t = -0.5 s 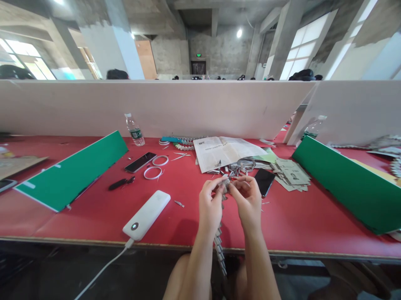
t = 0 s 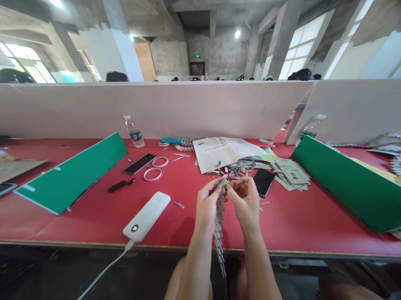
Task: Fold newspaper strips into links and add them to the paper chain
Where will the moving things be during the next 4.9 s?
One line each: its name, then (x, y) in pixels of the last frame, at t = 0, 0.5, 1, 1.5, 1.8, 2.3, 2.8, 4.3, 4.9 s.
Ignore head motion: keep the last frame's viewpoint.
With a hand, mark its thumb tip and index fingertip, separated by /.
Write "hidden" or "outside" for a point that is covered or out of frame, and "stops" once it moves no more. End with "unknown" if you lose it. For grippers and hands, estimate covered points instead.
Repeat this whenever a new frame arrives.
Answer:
zigzag newspaper chain: (219, 227) (219, 228) (212, 239) (211, 229) (210, 232) (208, 231) (207, 231) (211, 232) (216, 231)
left hand: (224, 184)/(224, 178) (224, 185)/(225, 179) (223, 187)/(229, 181) (216, 183)/(219, 174) (216, 184)/(220, 175) (218, 184)/(217, 174) (220, 189)/(220, 180) (226, 195)/(225, 188) (228, 193)/(228, 189)
right hand: (229, 185)/(239, 186) (229, 185)/(239, 187) (228, 187)/(240, 186) (223, 193)/(223, 185) (223, 192)/(223, 187) (223, 193)/(222, 178) (223, 195)/(223, 184) (226, 189)/(224, 186) (229, 186)/(227, 184)

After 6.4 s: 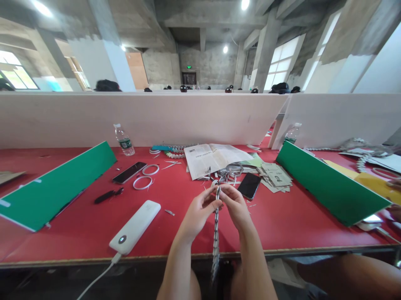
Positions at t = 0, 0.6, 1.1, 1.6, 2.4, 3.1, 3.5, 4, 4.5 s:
zigzag newspaper chain: (216, 233) (205, 231) (204, 239) (197, 237) (203, 236) (210, 232) (207, 235) (207, 239) (207, 240)
folded newspaper link: hidden hidden (233, 179) (216, 184) (215, 199) (213, 196) (213, 192) (214, 193) (218, 192)
left hand: (221, 198)/(221, 187) (202, 187)/(201, 185) (203, 187)/(203, 189) (203, 186)/(200, 187) (214, 193)/(209, 189) (216, 191)/(210, 189) (216, 191)/(211, 192) (213, 191)/(210, 194) (217, 191)/(211, 191)
right hand: (219, 191)/(216, 189) (233, 179)/(230, 179) (231, 180)/(231, 181) (223, 187)/(223, 191) (223, 200)/(221, 202) (217, 195)/(218, 193) (216, 198)/(217, 193) (216, 197)/(215, 203) (220, 195)/(220, 206)

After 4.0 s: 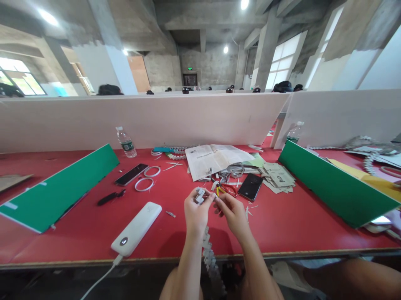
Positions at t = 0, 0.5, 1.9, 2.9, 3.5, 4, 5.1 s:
zigzag newspaper chain: (207, 242) (206, 243) (214, 233) (215, 231) (214, 232) (214, 233) (207, 239)
folded newspaper link: (214, 195) (217, 194) (220, 195) (226, 194) (219, 191) (217, 193) (217, 203)
left hand: (213, 193)/(210, 196) (217, 193)/(211, 193) (212, 191)/(213, 188) (215, 191)/(216, 187) (214, 190)/(213, 187) (213, 190)/(212, 187) (213, 201)/(218, 196)
right hand: (216, 199)/(215, 205) (220, 197)/(220, 208) (220, 194)/(218, 193) (227, 193)/(227, 193) (219, 196)/(224, 196) (219, 196)/(223, 197) (217, 205)/(224, 207)

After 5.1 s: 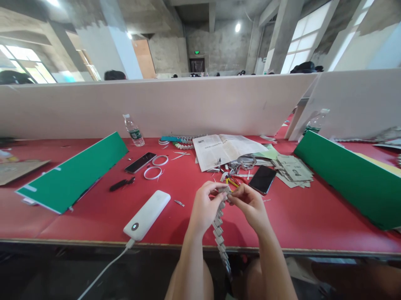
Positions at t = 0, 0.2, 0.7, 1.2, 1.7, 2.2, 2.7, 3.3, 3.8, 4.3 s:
zigzag newspaper chain: (218, 231) (215, 232) (214, 231) (220, 233) (221, 234) (224, 231) (225, 230) (227, 228) (228, 229) (220, 230)
left hand: (225, 193)/(229, 187) (226, 194)/(231, 185) (224, 196)/(229, 187) (227, 190)/(229, 175) (231, 187)/(232, 177) (229, 181)/(232, 177) (228, 181)/(229, 181) (228, 182)/(228, 182) (230, 184)/(231, 182) (229, 187)/(231, 185)
right hand: (228, 196)/(237, 200) (228, 198)/(237, 202) (226, 197)/(234, 200) (231, 188)/(237, 194) (232, 188)/(228, 179) (234, 188)/(231, 185) (233, 188)/(232, 184) (233, 187)/(231, 185) (235, 187)/(243, 184) (231, 189)/(239, 189)

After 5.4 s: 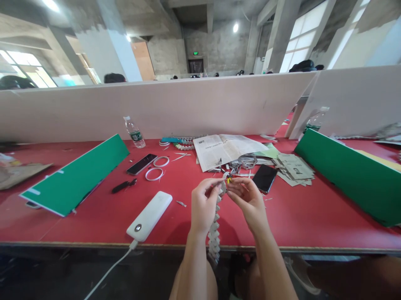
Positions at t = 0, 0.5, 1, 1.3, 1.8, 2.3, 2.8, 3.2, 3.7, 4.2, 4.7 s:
left hand: (221, 185)/(225, 180) (220, 181)/(218, 172) (223, 188)/(225, 178) (221, 187)/(219, 168) (221, 189)/(219, 168) (223, 189)/(222, 169) (228, 189)/(225, 170) (230, 189)/(223, 169) (231, 190)/(224, 169) (226, 183)/(225, 180) (224, 181)/(225, 180)
right hand: (230, 191)/(235, 183) (228, 192)/(227, 185) (229, 192)/(230, 184) (229, 192)/(225, 178) (230, 193)/(227, 181) (231, 193)/(229, 184) (235, 191)/(231, 183) (237, 190)/(234, 184) (240, 191)/(235, 185) (233, 193)/(227, 188) (230, 193)/(226, 182)

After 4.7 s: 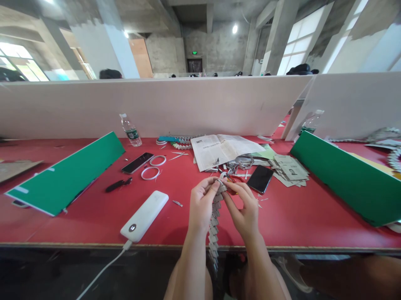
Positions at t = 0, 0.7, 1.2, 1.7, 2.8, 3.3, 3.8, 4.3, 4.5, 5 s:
zigzag newspaper chain: (214, 227) (214, 228) (213, 229) (215, 229) (221, 226) (217, 224) (207, 223) (201, 223) (202, 225) (208, 233)
small newspaper strip: hidden hidden (223, 176) (223, 176) (223, 176) (223, 176) (223, 176) (220, 173) (219, 173) (210, 171)
left hand: (221, 181)/(222, 180) (222, 183)/(223, 184) (218, 185)/(219, 185) (219, 185)/(220, 186) (227, 187)/(228, 185) (211, 175)/(218, 179) (191, 173)/(200, 172) (187, 174)/(199, 174) (189, 174)/(201, 175) (218, 179)/(216, 172)
right hand: (227, 193)/(223, 182) (225, 194)/(224, 191) (218, 192)/(218, 188) (219, 195)/(221, 196) (226, 191)/(222, 192) (214, 195)/(209, 198) (225, 178)/(226, 173) (224, 176)/(223, 173) (225, 173)/(226, 172) (219, 176)/(220, 170)

